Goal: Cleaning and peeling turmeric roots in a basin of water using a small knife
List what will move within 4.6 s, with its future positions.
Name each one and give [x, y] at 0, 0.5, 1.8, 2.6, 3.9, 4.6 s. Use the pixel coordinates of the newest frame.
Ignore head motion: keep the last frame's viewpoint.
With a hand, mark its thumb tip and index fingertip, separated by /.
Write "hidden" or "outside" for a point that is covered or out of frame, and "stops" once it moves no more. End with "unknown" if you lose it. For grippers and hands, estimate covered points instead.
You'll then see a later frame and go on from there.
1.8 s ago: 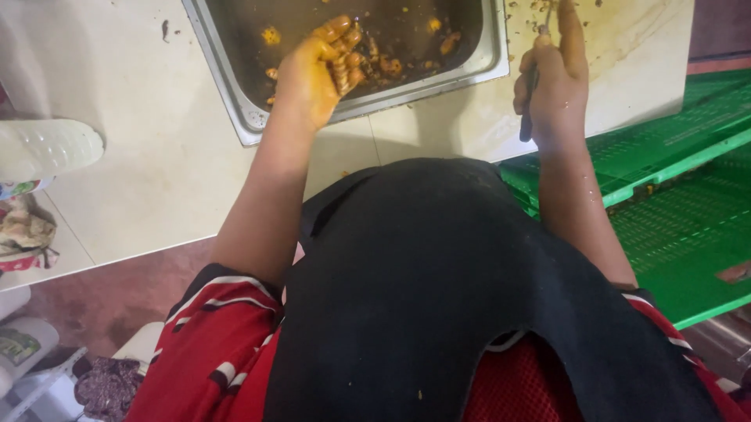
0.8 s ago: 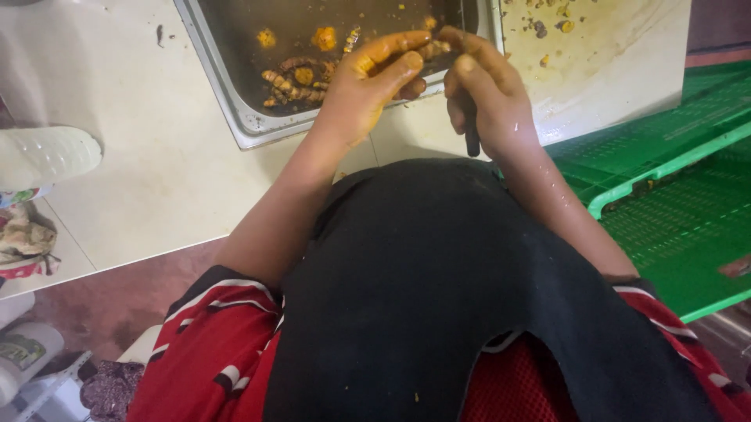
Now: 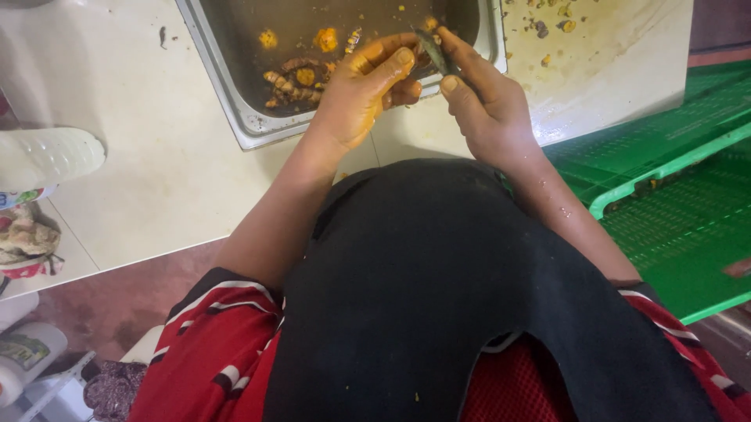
small dark-handled knife: [446, 68] [529, 53] [438, 81] [526, 56] [485, 65] [420, 92]
long ridged turmeric root: [413, 52] [396, 46] [405, 44] [399, 60] [398, 56] [403, 55]
left hand: [407, 57]/[417, 40] [398, 54]/[402, 20] [399, 49]/[407, 25] [389, 39]/[387, 45] [390, 18]/[415, 28] [395, 24]/[412, 27]
right hand: [453, 81]/[446, 32] [537, 41]/outside [436, 95]/[431, 42] [528, 49]/outside [477, 72]/[486, 10] [422, 102]/[415, 68]

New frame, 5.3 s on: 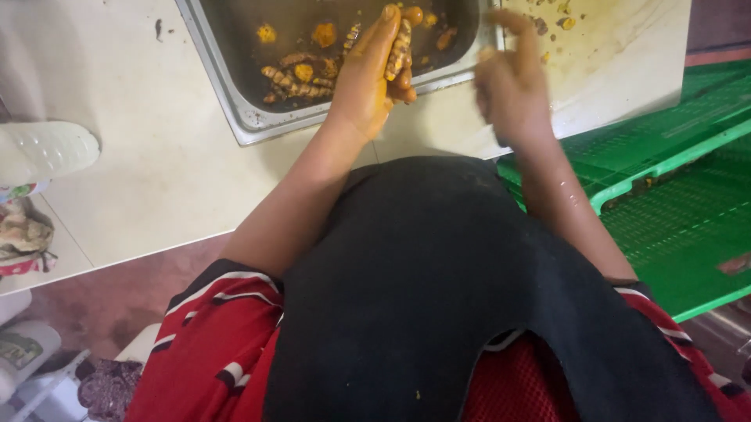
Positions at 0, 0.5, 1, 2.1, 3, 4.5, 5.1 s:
small dark-handled knife: [493, 68] [426, 83] [435, 74] [533, 57] [532, 64] [432, 75] [480, 50]
long ridged turmeric root: [399, 50] [405, 52] [413, 59] hidden hidden hidden hidden
stubby orange turmeric root: hidden hidden hidden hidden [340, 48] [411, 43] [404, 55]
left hand: [390, 14]/[420, 15] [399, 15]/[424, 24] [404, 25]/[427, 39] [279, 53]/[272, 33] [349, 62]/[338, 43] [419, 79]/[416, 18] [414, 85]/[410, 26]
right hand: [486, 70]/[494, 19] [430, 98]/[423, 56] [441, 90]/[435, 41] [521, 50]/[530, 25] [523, 60]/[536, 28] [429, 88]/[430, 41] [474, 59]/[475, 17]

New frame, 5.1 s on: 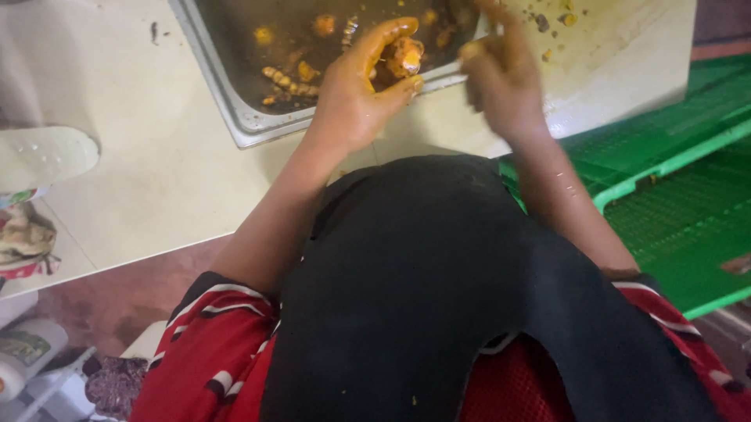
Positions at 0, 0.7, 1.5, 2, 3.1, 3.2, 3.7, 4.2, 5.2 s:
small dark-handled knife: [482, 49] [432, 76] [427, 84] [500, 44] [607, 12] [602, 15] [595, 20] [580, 31] [596, 15]
stubby orange turmeric root: [405, 56] [396, 47] [405, 56] [390, 64] hidden hidden hidden hidden hidden
left hand: [415, 86]/[411, 26] [401, 78]/[409, 18] [415, 86]/[418, 34] [389, 82]/[398, 38] outside outside [412, 1]/[412, 6] [375, 16]/[360, 20] unknown
right hand: [476, 59]/[477, 16] [444, 93]/[431, 37] [432, 100]/[425, 61] [483, 49]/[489, 20] [594, 12]/outside [593, 14]/outside [594, 13]/outside [604, 1]/outside [601, 13]/outside

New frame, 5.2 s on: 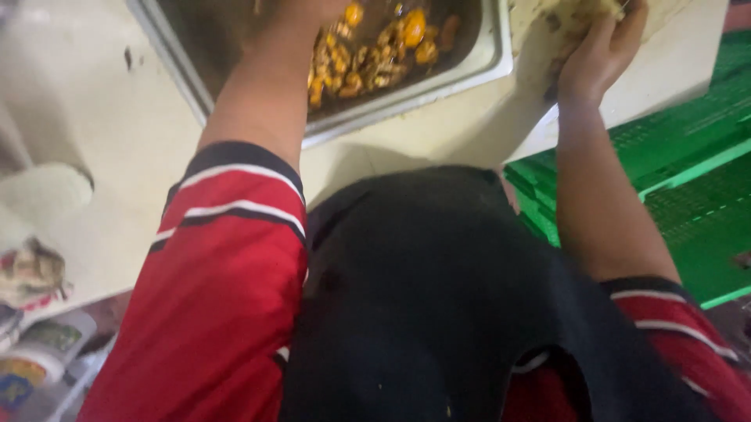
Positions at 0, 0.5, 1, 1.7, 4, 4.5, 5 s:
right hand: [607, 23]/outside [600, 31]/[598, 7] [605, 22]/outside [607, 24]/[607, 4] [605, 10]/outside outside unknown

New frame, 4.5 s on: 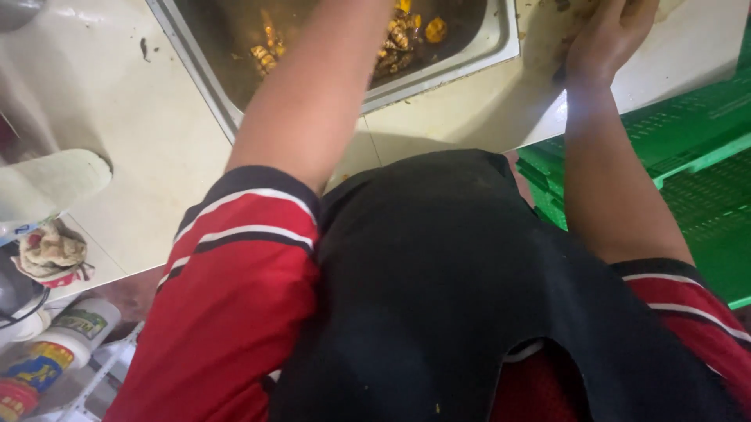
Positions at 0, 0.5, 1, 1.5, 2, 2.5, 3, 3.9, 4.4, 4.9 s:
small dark-handled knife: hidden hidden hidden hidden [556, 41] [396, 86] [410, 75] [399, 89] [389, 89] [485, 59]
small turmeric piece: hidden hidden hidden hidden [385, 20] [375, 55] [380, 62] [357, 49] [360, 53] [363, 59]

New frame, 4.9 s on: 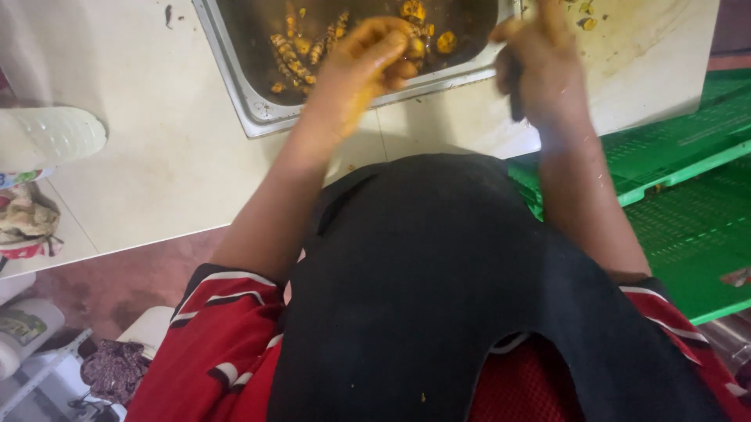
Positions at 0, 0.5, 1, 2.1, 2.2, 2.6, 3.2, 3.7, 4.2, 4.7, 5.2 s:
small dark-handled knife: [519, 53] [560, 52] [568, 49] [564, 51] [564, 52] [562, 51] [476, 66] [574, 57] [578, 58] [578, 56] [577, 63]
short brown turmeric root: hidden hidden hidden [446, 42] [445, 42] [438, 42] [441, 78] hidden hidden hidden hidden
left hand: [398, 41]/[402, 31] [350, 49]/[343, 30] [360, 37]/[378, 26] [433, 41]/[457, 27] [431, 43]/[455, 26] [429, 38]/[457, 45] [438, 62]/[430, 99] [348, 86]/[365, 51] [343, 83]/[366, 47] [333, 27]/[334, 19] unknown
right hand: [509, 27]/[499, 13] [560, 45]/[552, 28] [562, 45]/[551, 35] [549, 55]/[546, 35] [550, 54]/[546, 34] [547, 54]/[543, 35] [473, 74]/[464, 67] [564, 49]/[563, 26] [564, 52]/[557, 36] [563, 54]/[560, 36] [568, 58]/[560, 41]

